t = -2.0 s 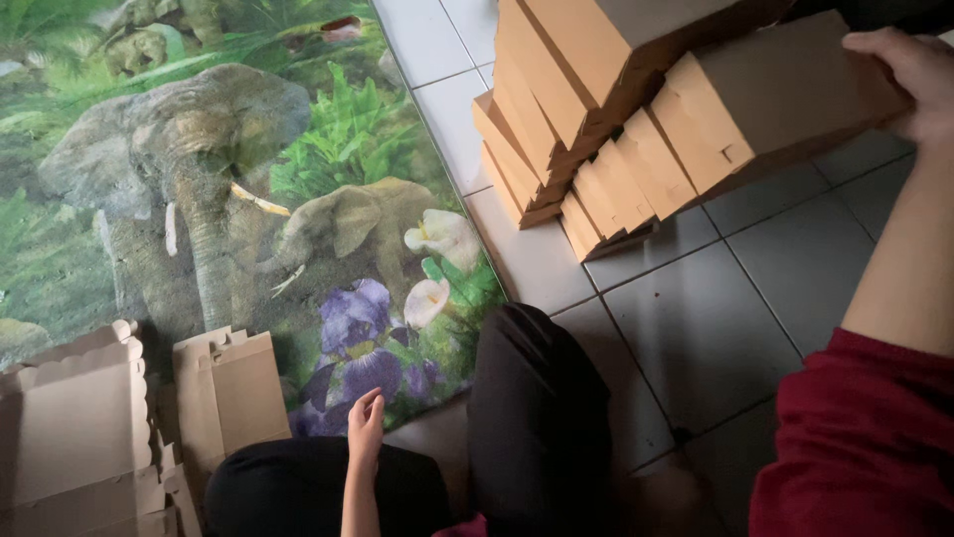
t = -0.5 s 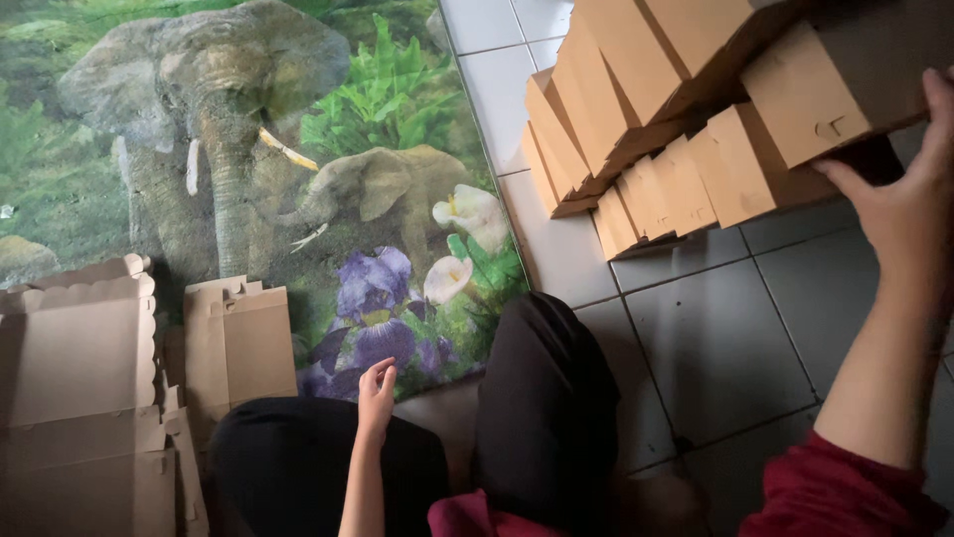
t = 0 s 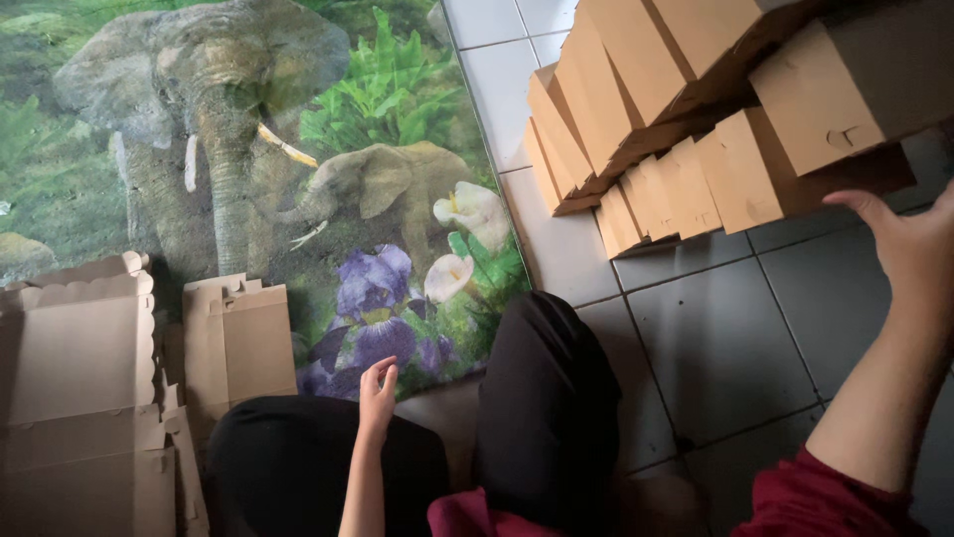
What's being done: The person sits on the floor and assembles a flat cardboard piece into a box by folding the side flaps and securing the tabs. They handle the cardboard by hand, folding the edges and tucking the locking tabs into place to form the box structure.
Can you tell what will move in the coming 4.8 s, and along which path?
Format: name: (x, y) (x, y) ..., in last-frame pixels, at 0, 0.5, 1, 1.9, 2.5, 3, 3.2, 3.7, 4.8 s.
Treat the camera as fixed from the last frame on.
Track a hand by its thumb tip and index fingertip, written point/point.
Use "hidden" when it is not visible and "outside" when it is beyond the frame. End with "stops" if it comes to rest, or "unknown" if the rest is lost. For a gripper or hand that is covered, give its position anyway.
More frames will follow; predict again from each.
cardboard box blank with scalloped lid: (75, 409) (75, 409) (75, 409) outside outside (296, 299) (351, 286) (359, 287) (360, 255)
left hand: (392, 369)/(395, 359) (398, 369)/(397, 360) (240, 407)/(239, 387) outside outside (420, 347)/(417, 343) (461, 368)/(456, 345) (323, 388)/(318, 370) (352, 387)/(355, 371)

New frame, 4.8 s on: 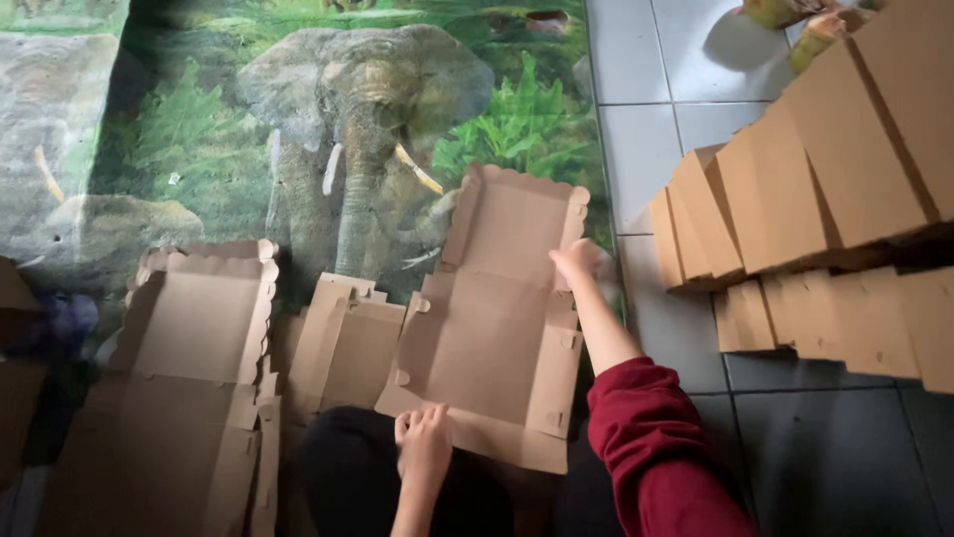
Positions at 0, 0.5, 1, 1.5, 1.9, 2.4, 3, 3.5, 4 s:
cardboard box blank with scalloped lid: (495, 310) (510, 265) (484, 149) (523, 300) (525, 296) (518, 292) (508, 291) (510, 286) (506, 280)
left hand: (441, 429)/(447, 413) (442, 416)/(444, 396) (440, 417)/(442, 398) (458, 392)/(463, 368) (468, 366)/(449, 328) (506, 386)/(487, 347) (523, 417)/(489, 358) (521, 433)/(491, 356) (520, 431)/(487, 355)
right hand: (551, 254)/(582, 250) (561, 181)/(567, 173) (638, 190)/(633, 195) (566, 330)/(583, 321) (532, 329)/(557, 303) (523, 327)/(545, 297) (559, 274)/(558, 265) (523, 279)/(538, 250) (491, 311)/(472, 275)

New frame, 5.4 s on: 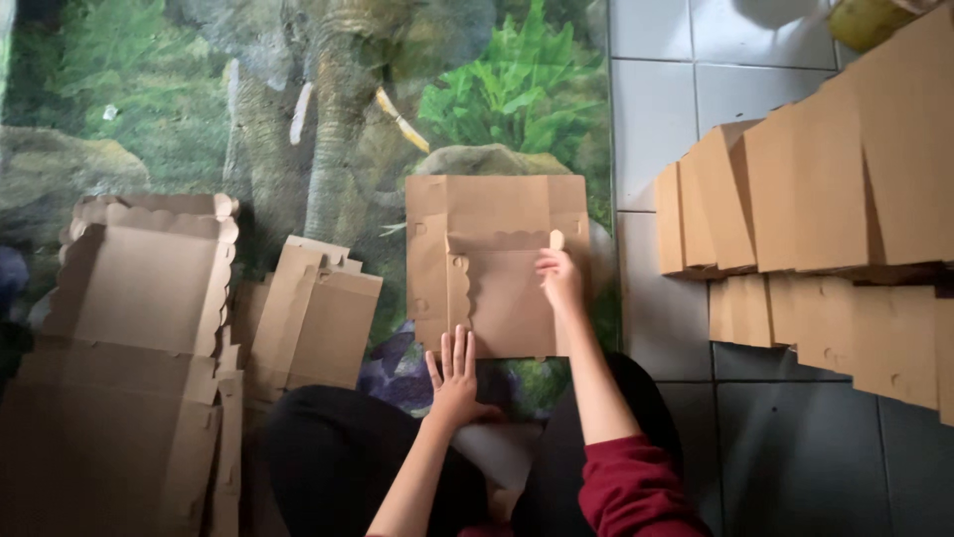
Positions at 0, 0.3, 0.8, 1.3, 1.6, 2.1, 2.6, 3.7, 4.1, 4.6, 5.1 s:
cardboard box blank with scalloped lid: (498, 268) (500, 266) (501, 266) (496, 266) (497, 264) (495, 261) (494, 265) (499, 288) (516, 310) (512, 272) (480, 257)
left hand: (498, 419)/(471, 336) (518, 368)/(512, 339) (489, 356)/(453, 308) (487, 360)/(451, 307) (487, 358)/(450, 305) (486, 357)/(449, 307) (484, 358)/(447, 305) (446, 366)/(439, 371) (435, 393)/(433, 386) (403, 270)/(403, 266) (415, 354)/(381, 333)
right hand: (547, 276)/(538, 252) (538, 267)/(521, 251) (530, 299)/(522, 271) (542, 288)/(535, 258) (559, 250)/(546, 254) (479, 282)/(470, 256) (545, 302)/(537, 262) (572, 358)/(594, 339) (569, 360)/(581, 344) (627, 246)/(643, 246) (577, 324)/(596, 307)

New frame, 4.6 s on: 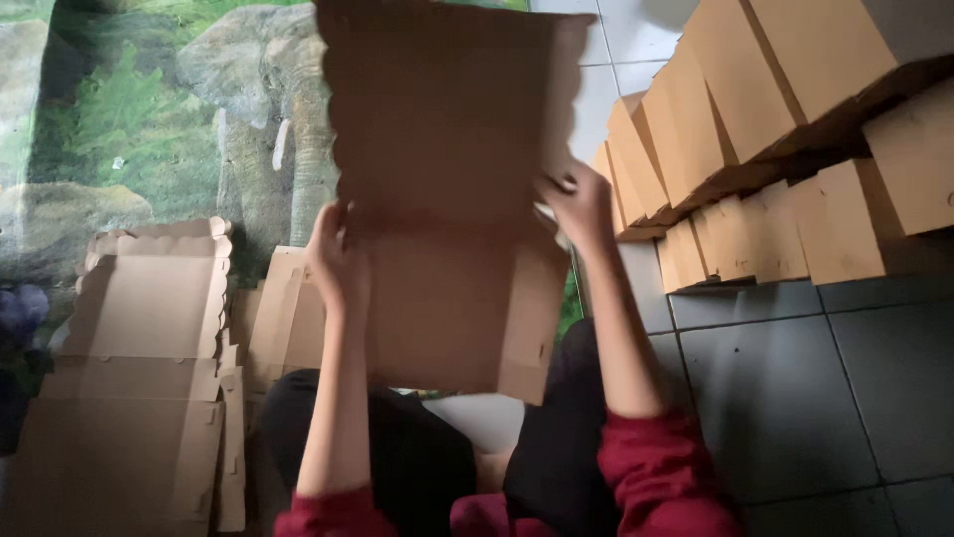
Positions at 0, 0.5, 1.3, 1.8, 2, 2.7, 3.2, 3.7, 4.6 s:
cardboard box blank with scalloped lid: (444, 209) (443, 239) stops
left hand: (352, 210)/(352, 208) (396, 335)/(363, 320) (458, 366)/(425, 326) (470, 376)/(438, 338) (472, 375)/(439, 337) (471, 375)/(438, 337) (439, 394)/(441, 364) (435, 395)/(433, 373) (436, 401)/(433, 375)
right hand: (538, 180)/(553, 180) (536, 286)/(552, 270) (482, 330)/(498, 305) (473, 370)/(487, 329) (479, 384)/(495, 342) (485, 388)/(500, 349) (448, 375)/(428, 357) (427, 371)/(417, 337) (428, 374)/(415, 342)

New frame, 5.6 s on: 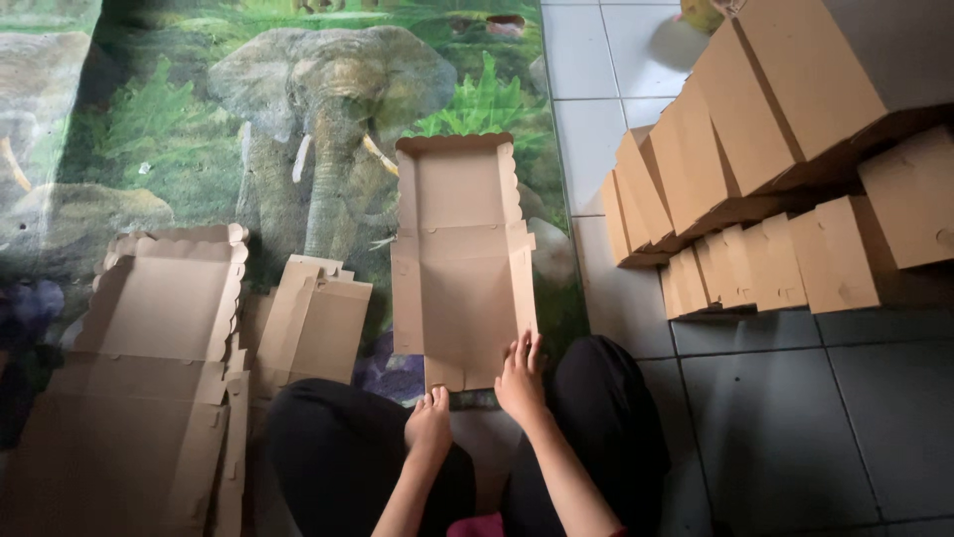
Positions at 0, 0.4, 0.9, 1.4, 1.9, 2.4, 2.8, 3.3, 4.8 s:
left hand: (442, 417)/(442, 388) (444, 410)/(448, 384) (460, 416)/(475, 374) (493, 436)/(487, 382) (491, 431)/(496, 392) (509, 439)/(496, 402) (498, 433)/(496, 397) (487, 423)/(496, 394) (499, 445)/(489, 390)
right hand: (499, 379)/(514, 341) (499, 401)/(500, 367) (492, 401)/(494, 366) (490, 394)/(496, 366) (539, 372)/(537, 355) (502, 388)/(499, 348) (502, 344)/(498, 310) (496, 305)/(495, 279) (490, 295)/(492, 269)

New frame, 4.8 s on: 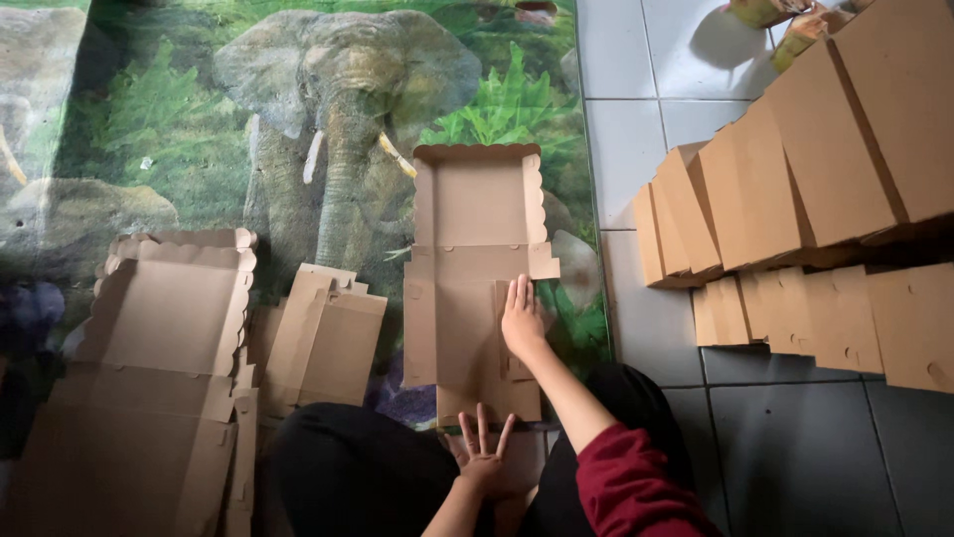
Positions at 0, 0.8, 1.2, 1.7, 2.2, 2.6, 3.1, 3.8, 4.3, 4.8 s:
left hand: (519, 473)/(512, 417) (516, 453)/(504, 413) (525, 453)/(515, 416) (510, 442)/(521, 418) (515, 457)/(507, 427) (507, 456)/(513, 421) (531, 489)/(519, 441) (519, 465)/(513, 431) (504, 450)/(513, 419) (502, 449)/(514, 418)
right hand: (512, 308)/(515, 281) (480, 425)/(485, 412) (399, 415)/(375, 387) (438, 408)/(425, 353) (452, 360)/(430, 311) (450, 322)/(430, 281) (453, 381)/(441, 350) (462, 350)/(435, 314) (467, 343)/(438, 307) (576, 306)/(571, 287)

